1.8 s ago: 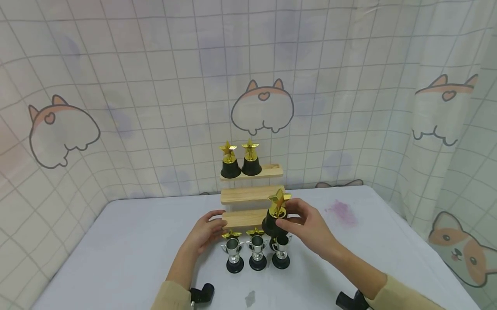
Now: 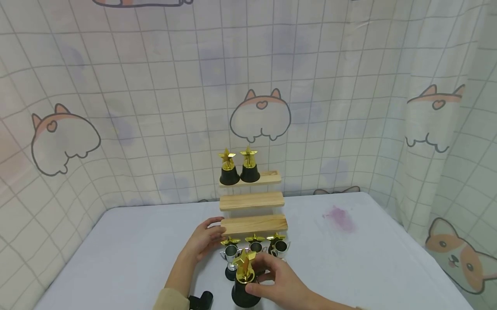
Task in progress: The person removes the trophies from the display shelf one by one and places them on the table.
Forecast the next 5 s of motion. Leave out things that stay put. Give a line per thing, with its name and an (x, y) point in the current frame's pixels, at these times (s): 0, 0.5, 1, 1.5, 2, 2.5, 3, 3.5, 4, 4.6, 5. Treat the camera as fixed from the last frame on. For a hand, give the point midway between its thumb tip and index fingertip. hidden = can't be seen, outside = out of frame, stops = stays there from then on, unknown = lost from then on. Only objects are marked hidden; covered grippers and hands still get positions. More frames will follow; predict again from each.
gold star trophy with black base: (245, 281) (245, 285) (242, 289) (238, 294) (234, 292) stops
right hand: (246, 266) (245, 271) (241, 278) (240, 281) (235, 281) (233, 281) (246, 270) (261, 238) (269, 214) (266, 185) (262, 173)

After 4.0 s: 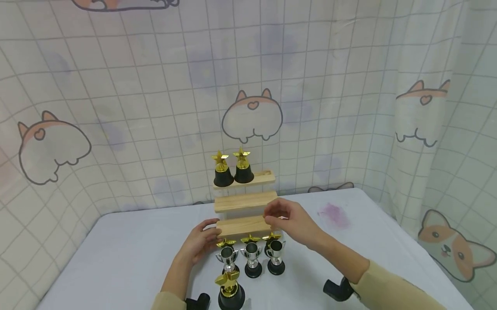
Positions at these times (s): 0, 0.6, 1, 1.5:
right hand: (263, 214) (260, 185) (256, 173) (251, 167)

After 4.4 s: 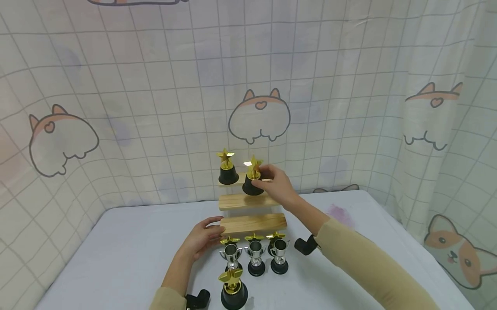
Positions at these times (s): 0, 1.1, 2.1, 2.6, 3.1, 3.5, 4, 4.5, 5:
gold star trophy with black base: (253, 177) (262, 203) (264, 231) (268, 253) (267, 270) (262, 280) (262, 287) stops
right hand: (254, 175) (261, 200) (265, 225) (269, 245) (266, 261) (262, 269) (263, 277) (262, 277) (265, 272)

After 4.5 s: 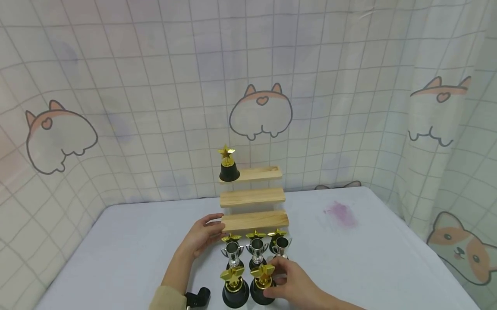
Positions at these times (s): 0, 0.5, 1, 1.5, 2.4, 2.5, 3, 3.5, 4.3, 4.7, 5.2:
right hand: (264, 275) (266, 270) (280, 256) (278, 229) (262, 196) (260, 194) (251, 180) (242, 168) (233, 164) (229, 164) (227, 163)

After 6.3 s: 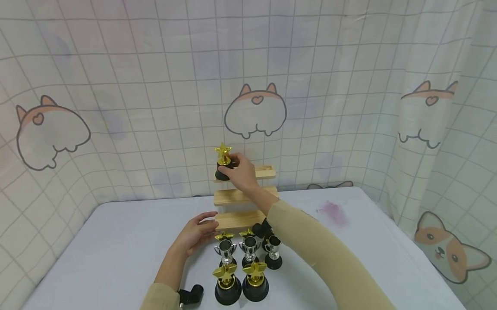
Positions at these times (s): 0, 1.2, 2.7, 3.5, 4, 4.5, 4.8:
gold star trophy with black base: (224, 163) (238, 176) (262, 199) (277, 217) (289, 229) (294, 244) (293, 254)
right hand: (224, 162) (236, 174) (259, 198) (274, 213) (285, 223) (289, 238) (287, 247)

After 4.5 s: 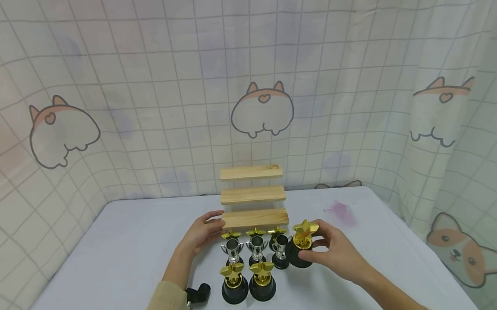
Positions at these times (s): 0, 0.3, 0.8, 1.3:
gold star trophy with black base: (301, 245) (300, 255) (296, 269) (293, 276)
right hand: (296, 238) (294, 247) (291, 261) (288, 268)

